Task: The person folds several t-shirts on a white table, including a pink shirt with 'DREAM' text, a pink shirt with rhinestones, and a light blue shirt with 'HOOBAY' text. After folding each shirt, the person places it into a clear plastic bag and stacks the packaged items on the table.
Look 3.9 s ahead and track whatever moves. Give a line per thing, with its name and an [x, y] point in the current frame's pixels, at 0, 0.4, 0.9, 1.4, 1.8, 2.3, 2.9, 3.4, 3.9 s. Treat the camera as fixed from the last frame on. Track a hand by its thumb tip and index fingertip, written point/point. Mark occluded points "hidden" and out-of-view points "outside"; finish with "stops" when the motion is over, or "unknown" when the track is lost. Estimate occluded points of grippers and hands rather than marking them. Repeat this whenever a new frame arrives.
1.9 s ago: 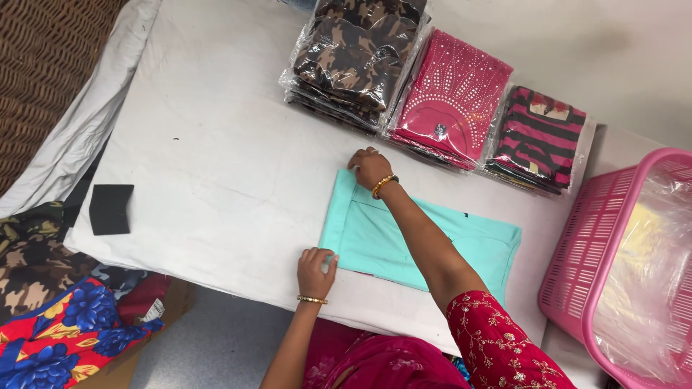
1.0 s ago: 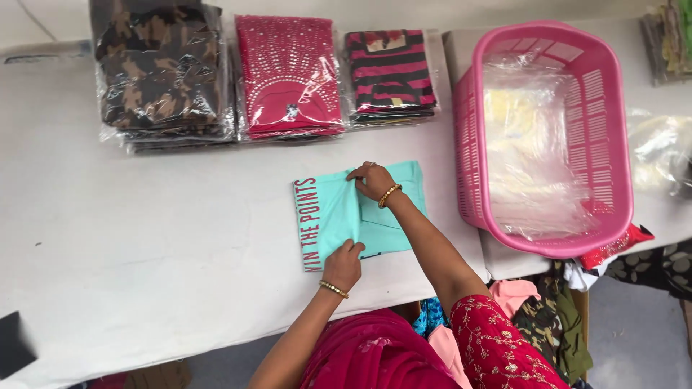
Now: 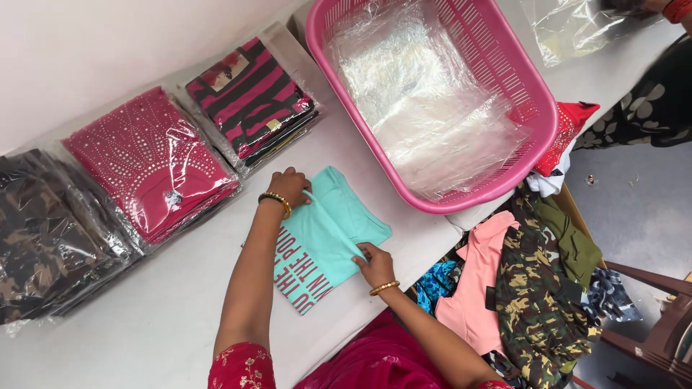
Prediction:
turquoise printed t-shirt: [322, 238] [322, 240] [310, 224] [257, 222] [270, 242] [287, 240] [284, 246] [276, 245] [273, 246]
left hand: [305, 201]/[309, 194] [337, 186]/[339, 177] [277, 193]/[274, 185] [220, 299]/[220, 282] [249, 329]/[257, 315] [215, 237]/[218, 231] [213, 225]/[205, 226] [255, 240]/[235, 221] [240, 304]/[232, 293]
right hand: [353, 257]/[359, 245] [377, 241]/[386, 237] [365, 223]/[372, 218] [325, 250]/[326, 247] [345, 266]/[339, 270] [305, 186]/[304, 180] [289, 182]/[295, 172] [272, 229]/[263, 204] [331, 252]/[324, 242]

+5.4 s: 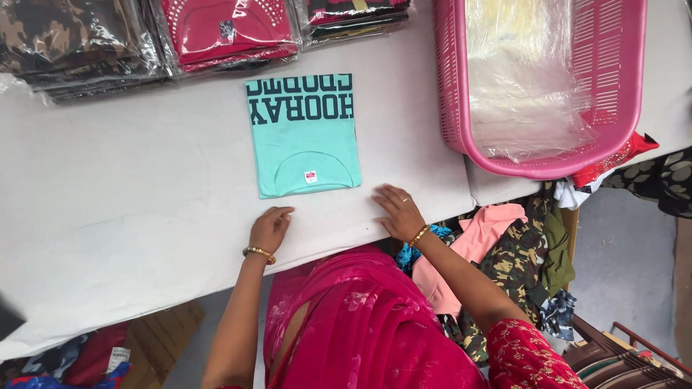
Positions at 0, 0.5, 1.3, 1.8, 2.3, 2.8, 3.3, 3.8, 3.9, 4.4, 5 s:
turquoise printed t-shirt: [304, 135] [304, 135] [304, 135] [304, 135] [304, 135] [304, 135] [307, 138] [335, 141] [333, 139] [313, 146] [340, 137]
clear plastic bag: hidden hidden [531, 112] [543, 98] [272, 171] [196, 185] [170, 206] [146, 188] stops
left hand: [290, 219]/[293, 212] [294, 223]/[299, 230] [268, 184]/[260, 174] [261, 204]/[252, 190] [216, 176]/[229, 161] [181, 188]/[172, 187] [265, 193]/[244, 167] [272, 206]/[258, 179] [278, 196]/[264, 172] [286, 180]/[275, 160] [252, 200]/[229, 176]
right hand: [377, 222]/[372, 201] [369, 192]/[367, 184] [501, 107]/[519, 81] [530, 78]/[529, 68] [300, 194]/[279, 191] [282, 223]/[267, 203] [336, 158]/[360, 132] [364, 153]/[372, 142] [366, 154]/[375, 141] [357, 152]/[366, 136] [474, 99]/[488, 79]

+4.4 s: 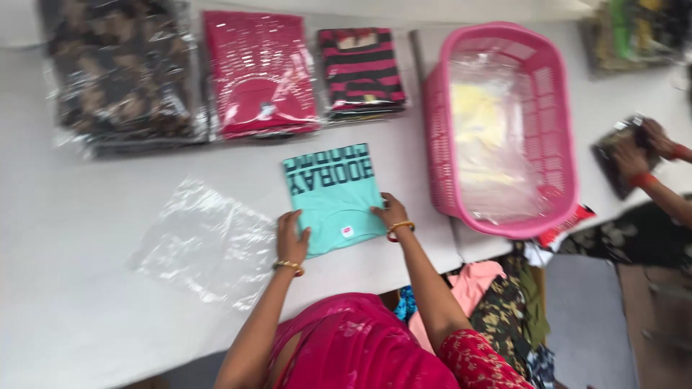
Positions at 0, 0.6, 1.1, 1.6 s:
turquoise printed t-shirt: [334, 200] [360, 194] stops
clear plastic bag: hidden [519, 195] [535, 156] [350, 198]
left hand: [308, 230]/[300, 211] [270, 248]/[250, 223] [254, 247]/[231, 219] [230, 249]/[203, 222]
right hand: [372, 208]/[379, 193] [472, 170]/[482, 155] [519, 148]/[519, 149] [334, 232]/[339, 230]

